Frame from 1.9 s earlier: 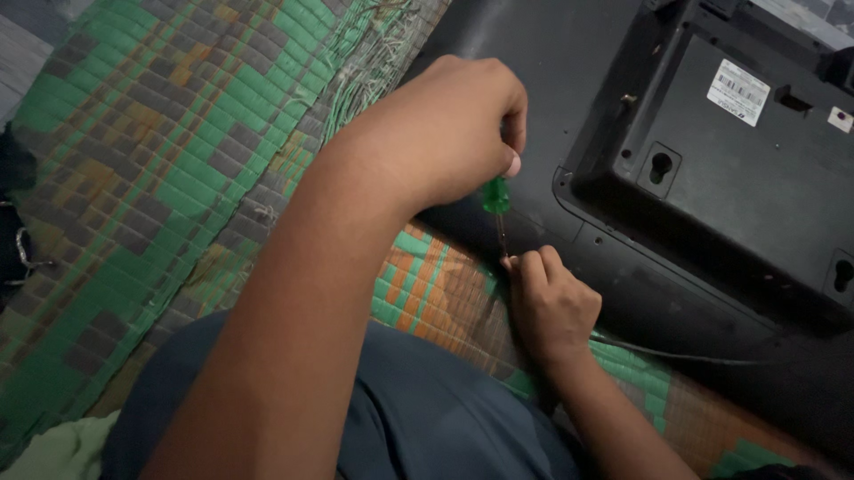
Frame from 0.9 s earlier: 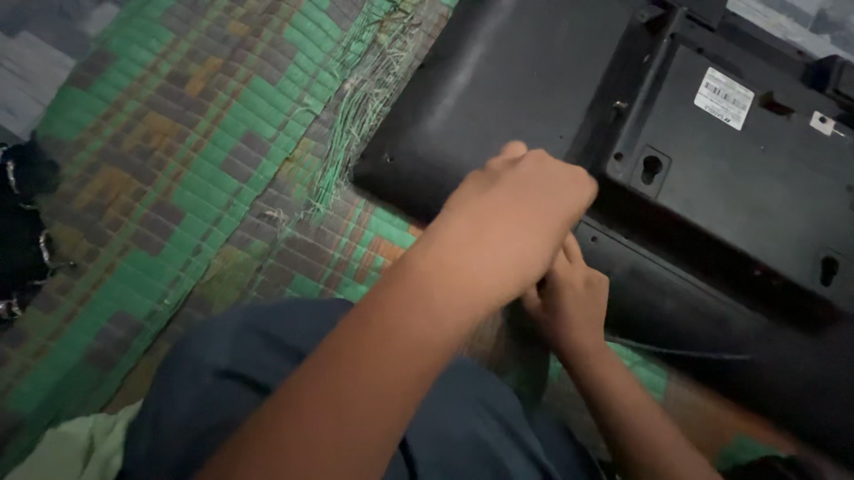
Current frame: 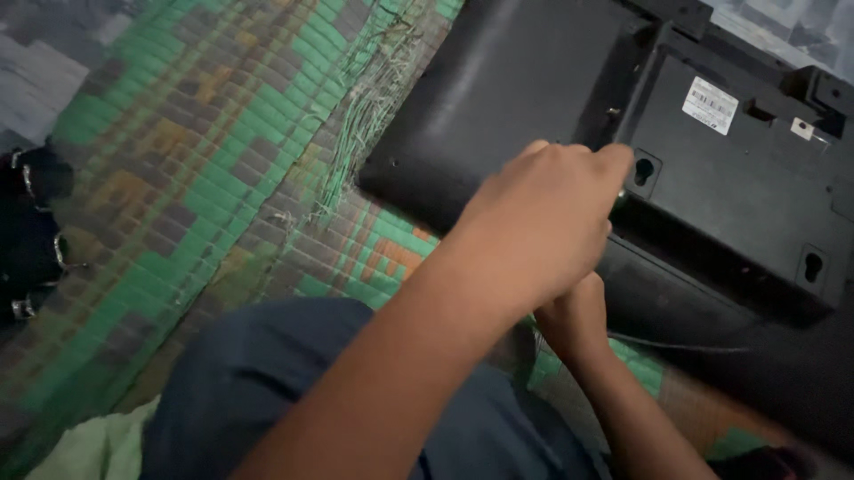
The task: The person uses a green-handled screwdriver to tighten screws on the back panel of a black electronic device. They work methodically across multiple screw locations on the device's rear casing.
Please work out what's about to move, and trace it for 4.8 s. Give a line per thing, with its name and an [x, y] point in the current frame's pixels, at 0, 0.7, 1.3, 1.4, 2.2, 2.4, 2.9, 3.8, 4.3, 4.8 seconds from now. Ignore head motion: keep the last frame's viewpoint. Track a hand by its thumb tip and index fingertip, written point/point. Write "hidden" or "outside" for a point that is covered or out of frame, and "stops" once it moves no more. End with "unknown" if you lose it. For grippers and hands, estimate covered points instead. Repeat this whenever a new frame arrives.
green-handled screwdriver: [619, 200] [587, 176] [582, 172] [582, 176] [563, 193] [567, 223] hidden hidden hidden [529, 302]
left hand: [591, 211]/[594, 195] [580, 203]/[560, 177] [603, 197]/[575, 161] [599, 200]/[577, 161] [588, 212]/[566, 170] [580, 242]/[576, 182] [499, 326]/[500, 304] [534, 283]/[530, 297] [558, 281]/[555, 276] [538, 324]/[536, 277]
right hand: [527, 275]/[534, 269] [515, 293]/[522, 289] [555, 269]/[545, 279] [556, 271]/[546, 277] [570, 278]/[562, 272] [567, 279]/[560, 277] [556, 273]/[552, 261] [548, 274]/[556, 267] [545, 266]/[565, 270] [547, 268]/[572, 279]

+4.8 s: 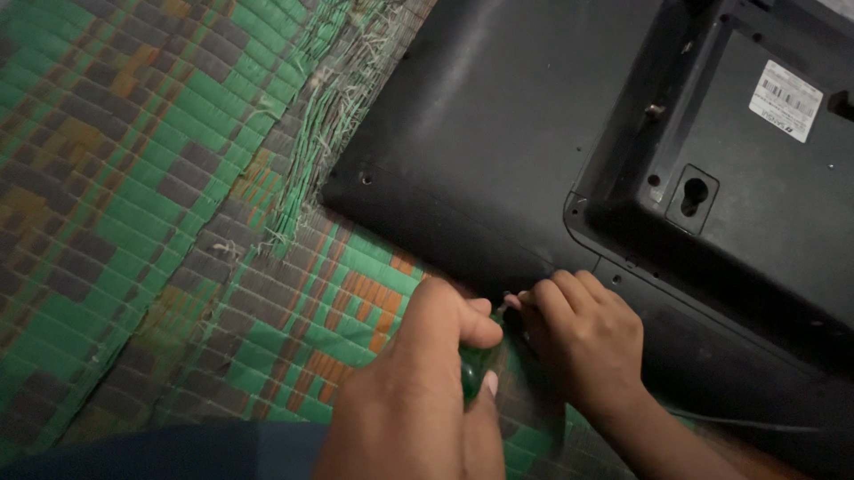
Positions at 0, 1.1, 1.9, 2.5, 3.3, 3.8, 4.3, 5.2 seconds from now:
green-handled screwdriver: [476, 360] [477, 353] hidden hidden [612, 343] [554, 301] [546, 308] [571, 261]
left hand: [487, 383]/[484, 332] [489, 376]/[485, 326] [530, 331]/[514, 333] [642, 364]/[629, 281] [646, 365]/[618, 310] [622, 331]/[639, 265] [645, 337]/[651, 300] [567, 296]/[619, 261]
right hand: [515, 298]/[540, 310] [515, 300]/[539, 310] [525, 312]/[535, 297] [507, 340]/[509, 330] [517, 307]/[509, 309] [549, 266]/[534, 282] [523, 278]/[513, 280] [565, 296]/[539, 264]

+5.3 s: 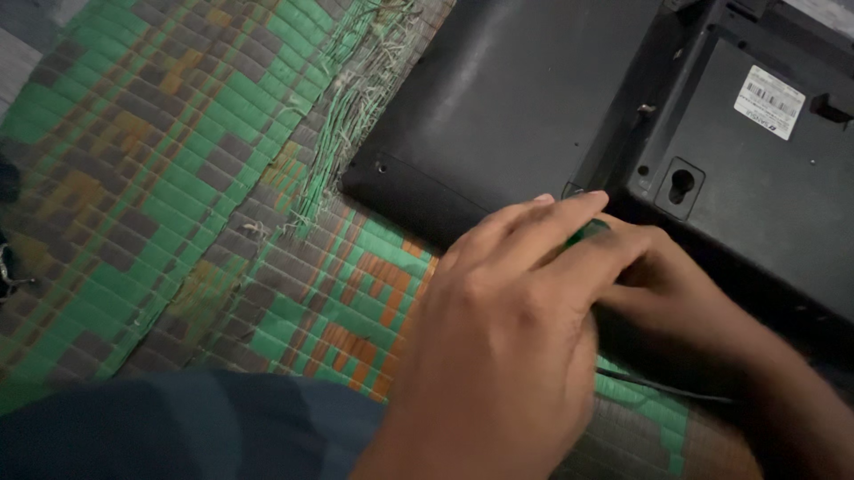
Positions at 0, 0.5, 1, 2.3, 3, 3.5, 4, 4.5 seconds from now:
green-handled screwdriver: [586, 236] [600, 250] [584, 245] [606, 265] [580, 243] [603, 262] stops
left hand: [581, 286]/[632, 226] [584, 260]/[620, 210] [594, 271]/[611, 197] [626, 289]/[625, 249] [643, 267]/[668, 236] [670, 289]/[637, 230] [612, 274]/[635, 238] [667, 293]/[651, 245]
right hand: [561, 281]/[539, 252] [562, 278]/[540, 248] [575, 287]/[552, 260] [573, 291]/[569, 259] [571, 282]/[557, 253] [571, 290]/[557, 237] [558, 280]/[554, 258] [549, 276]/[549, 255]

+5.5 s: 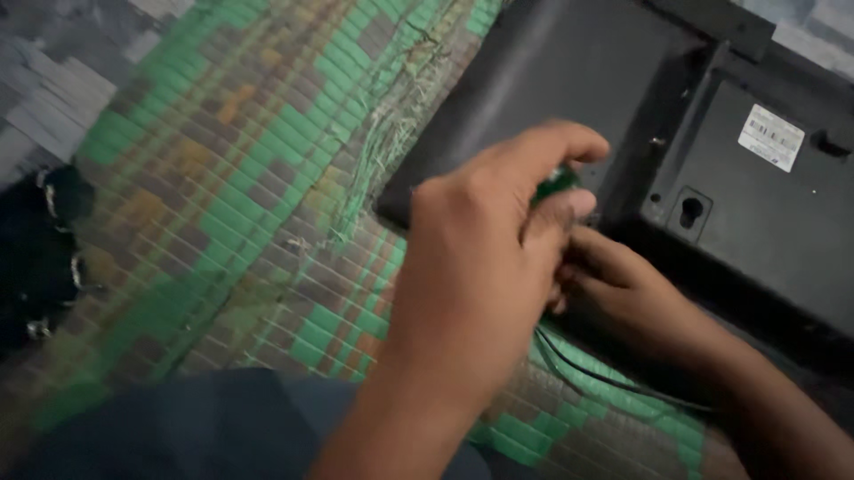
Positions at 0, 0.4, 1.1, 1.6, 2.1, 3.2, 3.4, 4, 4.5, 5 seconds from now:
green-handled screwdriver: [554, 187] [400, 93] [356, 54] stops
left hand: [581, 199]/[591, 153] [435, 62]/[425, 31] [378, 59]/[371, 39] [370, 57]/[367, 29] [374, 53]/[367, 22] [382, 63]/[374, 36] [381, 51]/[368, 32] [381, 56]/[370, 39] [383, 46]/[368, 26] [389, 52]/[375, 35]
right hand: [554, 272]/[533, 259] [470, 209]/[485, 216] [416, 191]/[406, 182] [412, 191]/[400, 176] [416, 199]/[409, 179] [421, 210]/[410, 189] [422, 212]/[414, 188] [426, 209]/[426, 179] [422, 209]/[423, 184] [421, 209]/[422, 185]

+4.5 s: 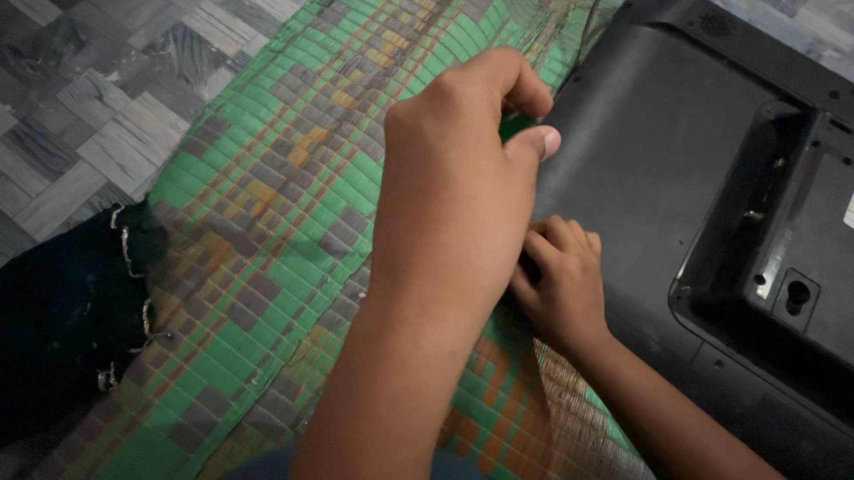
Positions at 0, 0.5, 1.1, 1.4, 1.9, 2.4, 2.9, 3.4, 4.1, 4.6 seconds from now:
green-handled screwdriver: [516, 127] [520, 127] [527, 127] [540, 125] [566, 125] [606, 150] [634, 168] [640, 224] [634, 228] [594, 207]
left hand: [558, 123]/[544, 100] [560, 129]/[546, 108] [564, 126]/[556, 108] [561, 127]/[559, 106] [559, 138]/[584, 113] [575, 131]/[611, 99] [638, 149]/[629, 81] [479, 219]/[475, 209] [486, 228]/[484, 221] [580, 152]/[545, 172]
right hand: [509, 263]/[512, 236] [509, 263]/[512, 238] [507, 264]/[511, 241] [508, 272]/[510, 253] [498, 270]/[516, 240] [500, 266]/[524, 213] [549, 254]/[548, 242] [550, 244]/[547, 238] [542, 248]/[538, 240] [532, 245]/[529, 227]

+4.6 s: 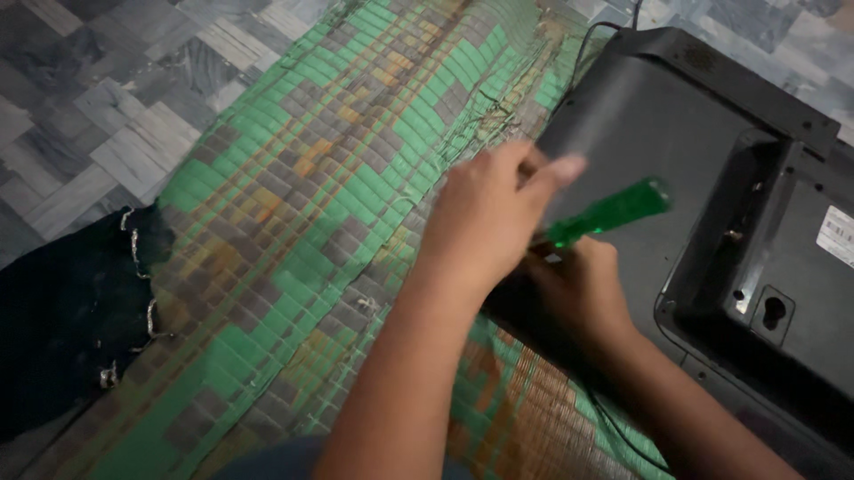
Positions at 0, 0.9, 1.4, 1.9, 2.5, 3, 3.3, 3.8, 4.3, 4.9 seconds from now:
green-handled screwdriver: [584, 224] [593, 194] [600, 170] hidden hidden hidden [605, 161] hidden hidden hidden
left hand: [574, 171]/[539, 189] [617, 173]/[628, 164] [631, 190]/[627, 119] [622, 138]/[607, 99] [604, 147]/[596, 99] [603, 145]/[585, 139] [620, 159]/[618, 147] [613, 171]/[599, 176] [622, 162]/[578, 86] [636, 152]/[599, 145]
right hand: [525, 259]/[523, 241] [512, 225]/[516, 187] [508, 223]/[518, 182] [536, 222]/[548, 173] [550, 218]/[554, 203] [545, 221]/[537, 192] [539, 217]/[546, 172] [537, 223]/[529, 194] [553, 219]/[546, 192] [547, 207]/[534, 186]

